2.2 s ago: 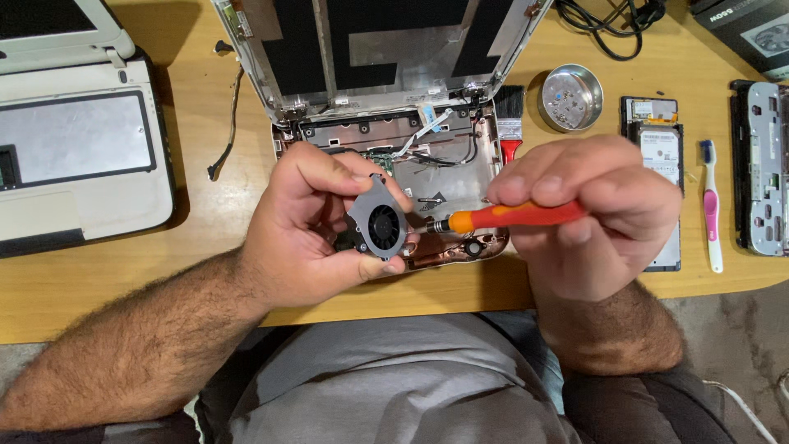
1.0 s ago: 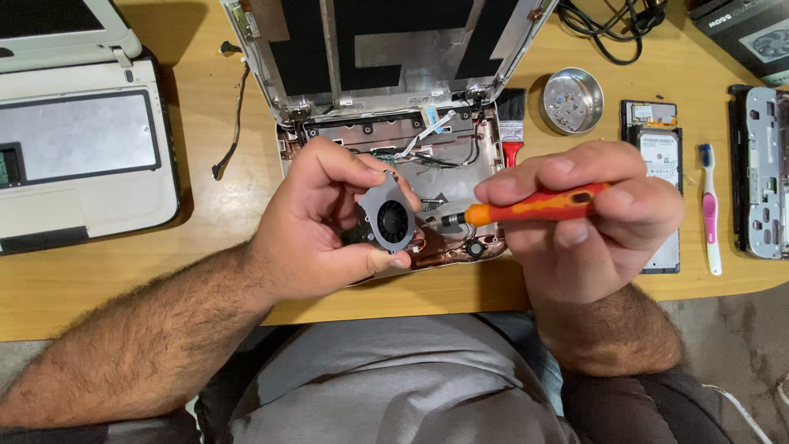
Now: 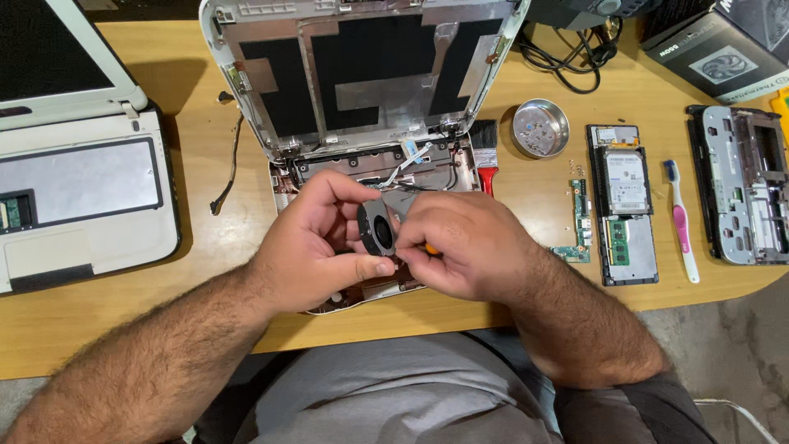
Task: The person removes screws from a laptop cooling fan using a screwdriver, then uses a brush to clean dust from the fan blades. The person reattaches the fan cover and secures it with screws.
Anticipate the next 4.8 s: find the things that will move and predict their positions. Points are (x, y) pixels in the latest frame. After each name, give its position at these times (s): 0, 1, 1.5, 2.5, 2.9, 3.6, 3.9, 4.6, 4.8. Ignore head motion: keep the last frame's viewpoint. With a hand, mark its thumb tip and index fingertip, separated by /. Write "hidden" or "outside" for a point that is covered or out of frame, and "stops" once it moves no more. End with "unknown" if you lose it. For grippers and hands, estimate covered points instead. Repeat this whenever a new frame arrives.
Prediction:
small silver and black cooling fan: (378, 228) (380, 223) (351, 186) (377, 204) (388, 212) (392, 225) (392, 224) (358, 219) (355, 215)
red and orange screwdriver: (433, 248) (430, 252) (464, 207) (482, 186) (495, 229) (496, 224) (487, 225) (427, 265) (422, 261)
left hand: (388, 269)/(370, 200) (385, 250)/(385, 208) (363, 207)/(352, 169) (373, 225)/(393, 179) (378, 242)/(398, 198) (378, 252)/(404, 207) (382, 252)/(405, 212) (385, 226)/(391, 213) (379, 218)/(383, 211)
right hand: (405, 247)/(404, 250) (404, 251)/(404, 250) (455, 218)/(458, 224) (464, 191)/(454, 175) (521, 250)/(540, 226) (499, 230)/(537, 242) (477, 231)/(511, 244) (441, 292)/(410, 269) (426, 292)/(406, 267)

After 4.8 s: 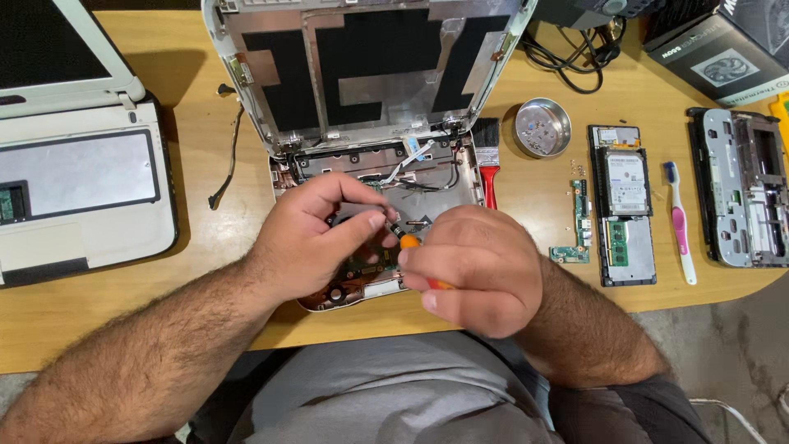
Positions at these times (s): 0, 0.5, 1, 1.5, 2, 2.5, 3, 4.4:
small silver and black cooling fan: (355, 212) (330, 202) (332, 202) (328, 201) (325, 203) (323, 203) (324, 205) (329, 209)
red and orange screwdriver: (423, 260) (421, 231) (418, 221) (424, 231) (420, 233) (413, 235) (410, 238) (389, 223)
left hand: (380, 216)/(383, 209) (355, 199)/(352, 181) (345, 201)/(359, 177) (350, 198)/(357, 182) (349, 196)/(356, 176) (347, 193)/(359, 176) (345, 190)/(360, 170) (348, 196)/(362, 180)
right hand: (427, 291)/(407, 265) (413, 245)/(417, 250) (410, 232)/(413, 220) (413, 233)/(409, 214) (412, 234)/(403, 216) (407, 238)/(398, 213) (403, 235)/(390, 210) (401, 235)/(387, 217)

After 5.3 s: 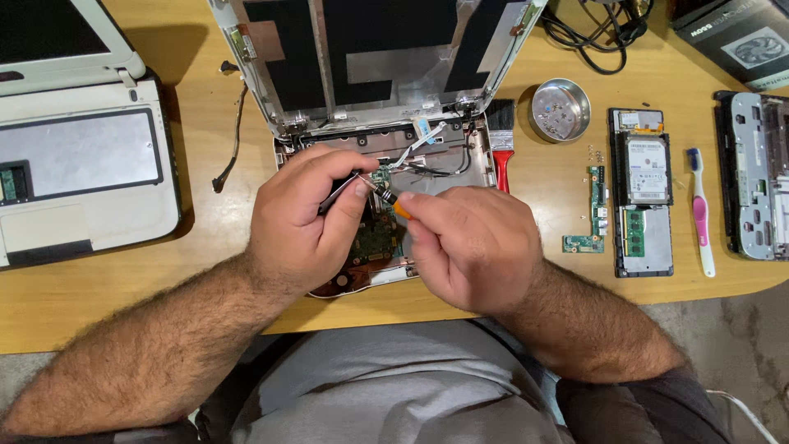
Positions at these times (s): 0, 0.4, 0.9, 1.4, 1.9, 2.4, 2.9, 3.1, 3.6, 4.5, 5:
small silver and black cooling fan: (338, 192) (338, 195) (341, 195) (341, 197) (347, 195) (348, 194) (353, 192) stops
red and orange screwdriver: (406, 212) (403, 214) (391, 208) (390, 208) (409, 207) (415, 215) (412, 210) (415, 214) (397, 199) (394, 196) (410, 193)
left hand: (359, 180)/(371, 163) (359, 181)/(368, 162) (355, 183)/(368, 164) (356, 185)/(369, 168) (362, 184)/(374, 167) (362, 183)/(374, 168) (365, 185)/(376, 169) (366, 186)/(377, 170) (368, 186)/(377, 169) (369, 187)/(381, 171) (377, 191)/(393, 173)
right hand: (420, 219)/(406, 198) (421, 221)/(397, 199) (410, 227)/(389, 204) (403, 236)/(390, 198) (417, 228)/(398, 208) (407, 233)/(392, 218) (418, 232)/(398, 222) (410, 230)/(396, 225) (412, 219)/(405, 196) (420, 217)/(407, 197) (451, 213)/(421, 195)

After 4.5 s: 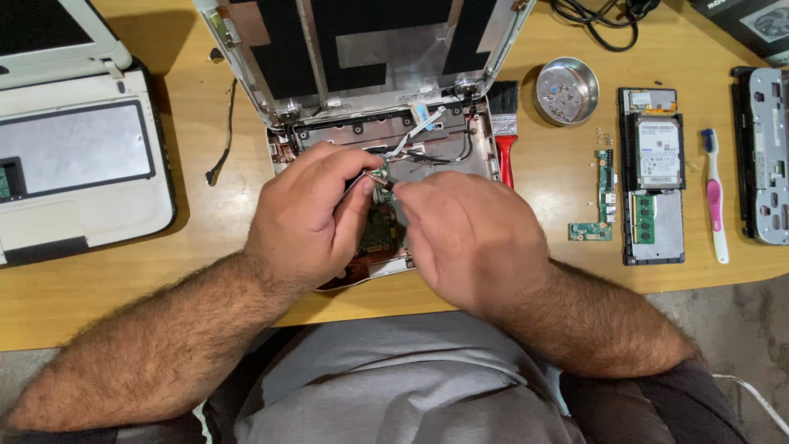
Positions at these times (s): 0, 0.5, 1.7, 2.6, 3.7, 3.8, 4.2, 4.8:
small silver and black cooling fan: (353, 186) (352, 187) (371, 211) (376, 206) (387, 207) (387, 207) (384, 203) (376, 213)
red and orange screwdriver: (390, 187) (407, 184) (480, 227) (426, 222) (467, 194) (468, 193) (466, 193) (515, 198)
left hand: (364, 178)/(376, 161) (372, 182)/(389, 163) (396, 207)/(397, 202) (391, 225)/(391, 176) (398, 247)/(398, 162) (398, 247)/(399, 160) (395, 243)/(396, 161) (392, 246)/(393, 191)
right hand: (417, 208)/(403, 188) (450, 204)/(417, 185) (487, 245)/(540, 230) (397, 247)/(383, 204) (417, 207)/(413, 194) (419, 206)/(415, 193) (416, 205)/(415, 190) (487, 205)/(475, 196)

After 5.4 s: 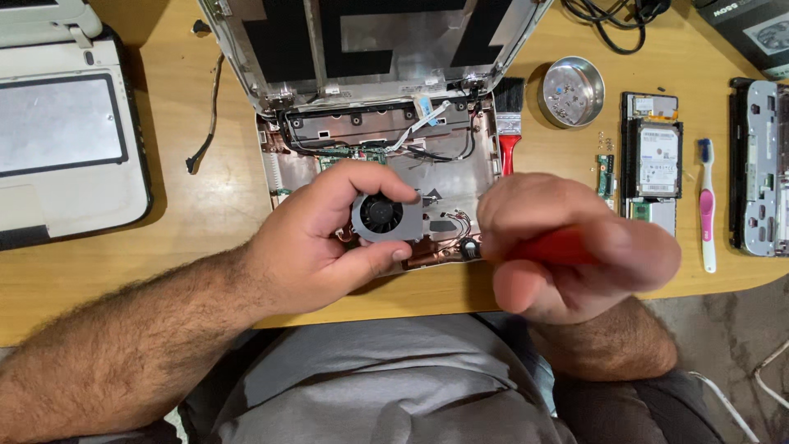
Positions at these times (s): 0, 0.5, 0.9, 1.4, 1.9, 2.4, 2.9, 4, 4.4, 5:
small silver and black cooling fan: (387, 216) (385, 214) (384, 213) (378, 215) (369, 222) (372, 221) (371, 224) (379, 231) stops
red and orange screwdriver: (545, 248) (514, 251) (502, 251) (501, 259) (513, 272) (506, 279) (497, 278) (495, 256) (485, 262) (492, 249)
left hand: (400, 247)/(403, 192) (397, 242)/(401, 189) (398, 241)/(402, 188) (397, 241)/(391, 192) (395, 246)/(375, 205) (395, 245)/(384, 204) (396, 245)/(382, 210) (400, 254)/(375, 226) (398, 244)/(374, 215) (402, 254)/(377, 223)
right hand: (506, 293)/(605, 241) (485, 260)/(599, 244) (479, 255)/(580, 260) (475, 257)/(576, 283) (480, 266)/(595, 313) (476, 275)/(576, 316) (457, 270)/(512, 276) (538, 262)/(452, 240) (526, 284)/(434, 249) (459, 253)/(544, 255)

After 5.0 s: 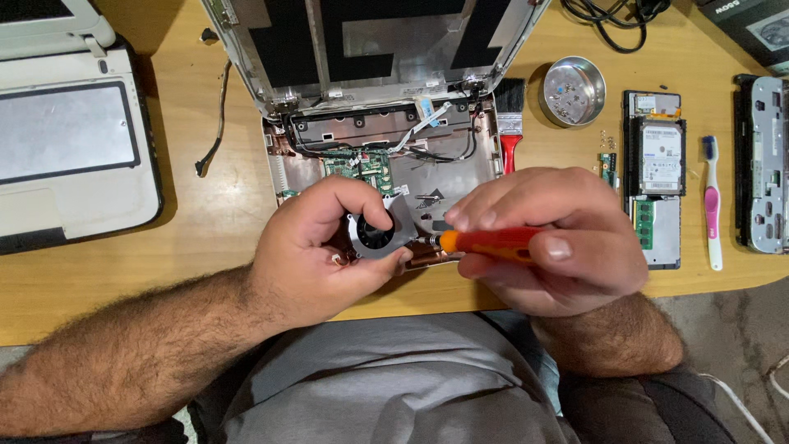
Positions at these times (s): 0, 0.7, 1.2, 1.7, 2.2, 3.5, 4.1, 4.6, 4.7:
small silver and black cooling fan: (381, 228) (381, 230) (384, 236) (377, 225) (377, 227) (381, 227) (388, 213) (395, 214) (395, 206)
red and orange screwdriver: (488, 243) (490, 245) (494, 239) (491, 259) (486, 250) (492, 245) (476, 214) (467, 195) (467, 193)
left hand: (404, 251)/(378, 221) (404, 253)/(375, 225) (406, 261)/(378, 231) (402, 247)/(376, 216) (400, 247)/(372, 221) (406, 252)/(377, 221) (403, 253)/(417, 186) (403, 251)/(416, 166) (401, 240)/(411, 164)
right hand: (457, 249)/(536, 247) (533, 250)/(473, 249) (498, 238)/(547, 234) (464, 277)/(531, 279) (484, 246)/(520, 255) (508, 278)/(535, 246) (491, 213)/(503, 205) (409, 218)/(408, 178) (409, 212)/(410, 176)

